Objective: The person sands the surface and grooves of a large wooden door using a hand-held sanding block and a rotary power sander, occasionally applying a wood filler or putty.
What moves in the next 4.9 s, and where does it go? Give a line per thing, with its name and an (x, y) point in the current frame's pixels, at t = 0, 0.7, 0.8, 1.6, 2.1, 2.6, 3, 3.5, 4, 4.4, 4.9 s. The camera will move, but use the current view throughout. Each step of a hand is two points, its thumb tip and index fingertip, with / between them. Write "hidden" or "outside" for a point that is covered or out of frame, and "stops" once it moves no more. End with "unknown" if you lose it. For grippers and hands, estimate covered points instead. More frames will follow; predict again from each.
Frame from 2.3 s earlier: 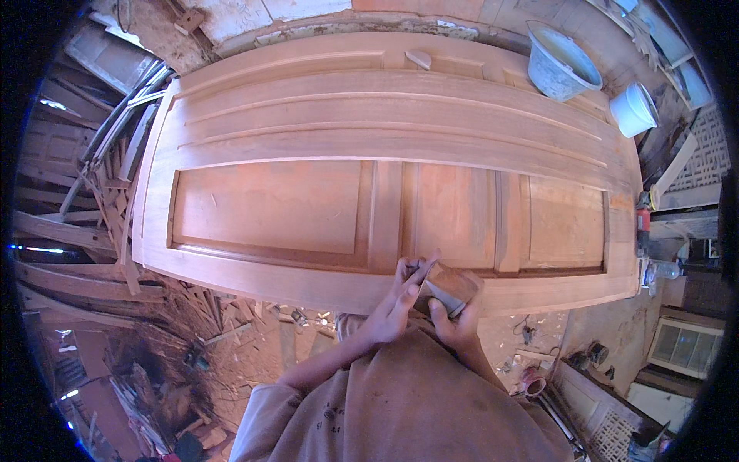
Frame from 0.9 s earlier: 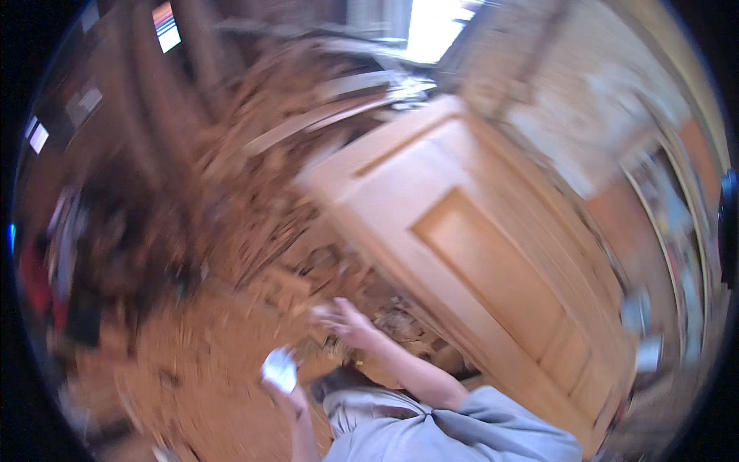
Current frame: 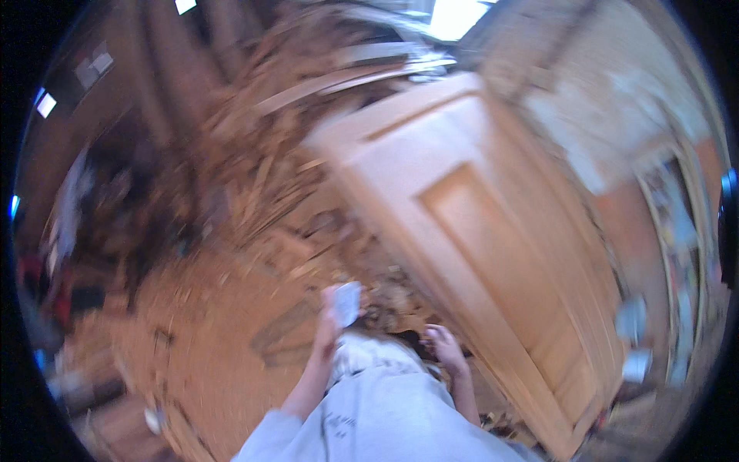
round white-backed sanding disc: (345, 304) (447, 298) (457, 287) hidden hidden (475, 292) (489, 286) (508, 353) (529, 396) (516, 416) (517, 343)
flat brown sandpaper piece: hidden hidden hidden (660, 181) (666, 182) (550, 350) (532, 378) (528, 375) (542, 405) (527, 425) (586, 339)
left hand: (321, 295)/(345, 287) (455, 297)/(457, 269) (465, 299)/(469, 272) (469, 297)/(470, 276) (475, 298)/(475, 278) (481, 297)/(478, 273) (492, 292)/(487, 270) (509, 329)/(515, 343) (523, 396)/(524, 388) (514, 421)/(508, 411) (523, 348)/(518, 329)
right hand: (429, 331)/(424, 328) (510, 326)/(508, 321) (535, 318)/(535, 314) (656, 182)/(655, 182) (677, 180)/(678, 187) (556, 347)/(557, 354) (526, 368)/(535, 371) (526, 372)/(537, 364) (528, 406)/(549, 397) (520, 427)/(531, 416) (580, 339)/(585, 333)

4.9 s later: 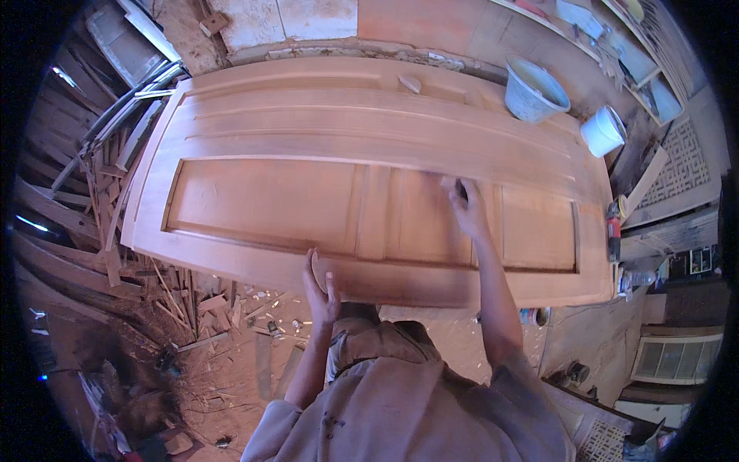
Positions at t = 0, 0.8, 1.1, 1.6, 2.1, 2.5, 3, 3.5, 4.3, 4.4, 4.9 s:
round white-backed sanding disc: (319, 271) (328, 272) (332, 277) hidden hidden hidden hidden hidden (398, 227) (401, 229) (471, 276)
flat brown sandpaper piece: (458, 189) (438, 148) (439, 152) (459, 131) (416, 23) outside outside hidden hidden hidden hidden
left hand: (329, 273)/(311, 254) (341, 274)/(320, 255) (341, 280)/(321, 262) (334, 276)/(325, 258) (338, 278)/(326, 255) (335, 280)/(323, 259) (336, 276)/(329, 257) (332, 268)/(322, 253) (396, 225)/(409, 227) (402, 230)/(410, 227) (464, 279)/(460, 264)
right hand: (453, 194)/(457, 182) (438, 157)/(442, 142) (437, 159)/(444, 147) (452, 129)/(453, 131) (427, 19)/(429, 27) outside outside (368, 7)/outside (395, 256)/(400, 237) (401, 261)/(407, 245) (477, 305)/(473, 295)

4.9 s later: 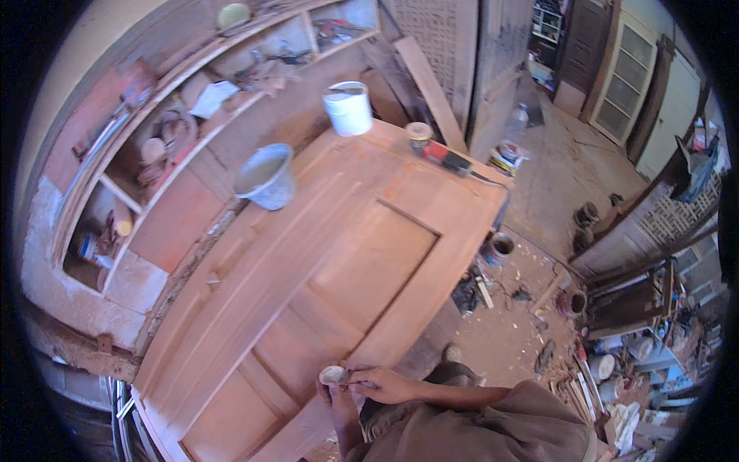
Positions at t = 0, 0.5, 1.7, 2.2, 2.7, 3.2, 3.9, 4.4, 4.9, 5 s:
round white-backed sanding disc: (334, 375) (442, 342) (331, 373) (331, 358) (373, 324) (368, 304) (362, 295) (363, 292) (363, 248) (366, 209)
left hand: (331, 383)/(327, 370) (441, 349)/(429, 334) (336, 385)/(334, 377) (335, 369)/(336, 363) (368, 333)/(368, 329) (366, 316)/(366, 315) (365, 313)/(365, 311) (373, 311)/(375, 315) (350, 314)/(340, 308) (323, 341)/(313, 335)
right hand: (354, 390)/(348, 385) (447, 357)/(442, 334) (337, 385)/(330, 379) (336, 369)/(331, 357) (372, 326)/(368, 313) (369, 312)/(366, 305) (359, 305)/(358, 304) (357, 302)/(358, 302) (361, 254)/(361, 252) (366, 216)/(363, 213)

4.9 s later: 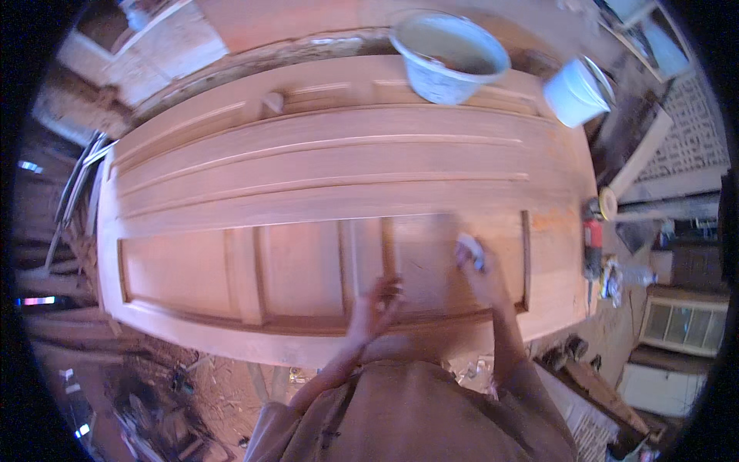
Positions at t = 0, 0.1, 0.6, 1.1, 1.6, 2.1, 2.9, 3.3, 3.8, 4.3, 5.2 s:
round white-backed sanding disc: (471, 251) (512, 215) (516, 183) (513, 181) (516, 183) (513, 182) (502, 182) (492, 180) (477, 181) (454, 180) (314, 186)
left hand: (394, 297)/(390, 279) (344, 293)/(338, 276) (265, 323)/(259, 320) (266, 320)/(262, 315) (266, 322)/(259, 316) (268, 320)/(262, 316) (276, 320)/(267, 315) (276, 324)/(268, 318) (277, 325)/(270, 321) (279, 327)/(270, 320) (297, 329)/(282, 319)
right hand: (464, 255)/(465, 250) (505, 222)/(504, 214) (518, 189)/(517, 180) (517, 185)/(515, 178) (521, 185)/(517, 178) (519, 189)/(514, 179) (508, 191)/(503, 179) (498, 190)/(490, 180) (478, 187)/(469, 178) (461, 189)/(449, 177) (336, 192)/(323, 185)

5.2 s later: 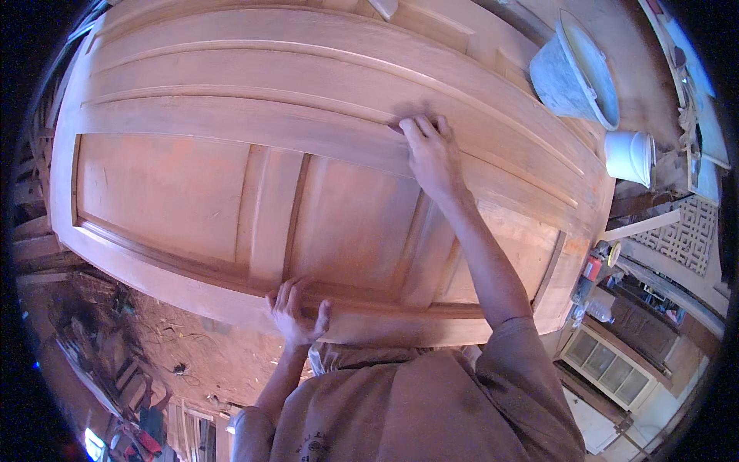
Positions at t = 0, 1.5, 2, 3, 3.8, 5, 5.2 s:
round white-backed sanding disc: (398, 127) (251, 98) (276, 91) (212, 85) (209, 95) (230, 99) (161, 96)
left hand: (329, 300)/(307, 282) (175, 280)/(169, 269) (177, 277)/(170, 266) (121, 273)/(114, 264) (120, 262)/(119, 252) stops
right hand: (423, 145)/(413, 131) (276, 106)/(266, 97) (292, 101)/(281, 92) (218, 100)/(213, 87) (213, 107)/(205, 92) (228, 107)/(231, 94) (164, 106)/(167, 94)

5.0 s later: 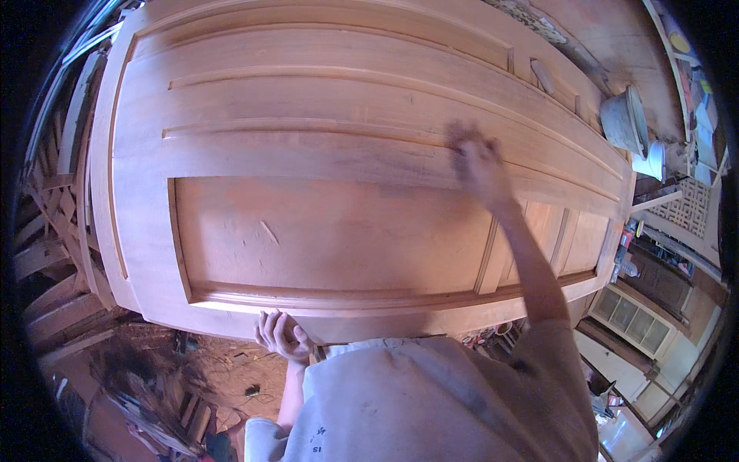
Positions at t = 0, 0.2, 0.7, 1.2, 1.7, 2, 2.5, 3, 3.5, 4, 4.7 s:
round white-backed sanding disc: (456, 147) (344, 126) (507, 157) (282, 119) (263, 119) (261, 124) (220, 131) (200, 126) (198, 131) (327, 125) (343, 126)
left hand: (297, 325)/(284, 314) (295, 324)/(282, 312) (295, 325)/(281, 310) (303, 322)/(291, 311) (178, 296)/(159, 291) (186, 294)/(163, 287) (195, 294)/(169, 285) (195, 293)/(171, 283) (190, 294)/(169, 282) stops
right hand: (457, 155)/(457, 142) (354, 139)/(355, 125) (517, 170)/(512, 153) (310, 131)/(294, 117) (274, 131)/(271, 117) (266, 132)/(264, 120) (223, 131)/(216, 126) (212, 132)/(207, 125) (202, 134)/(210, 127) (336, 137)/(339, 122) (349, 138)/(346, 111)

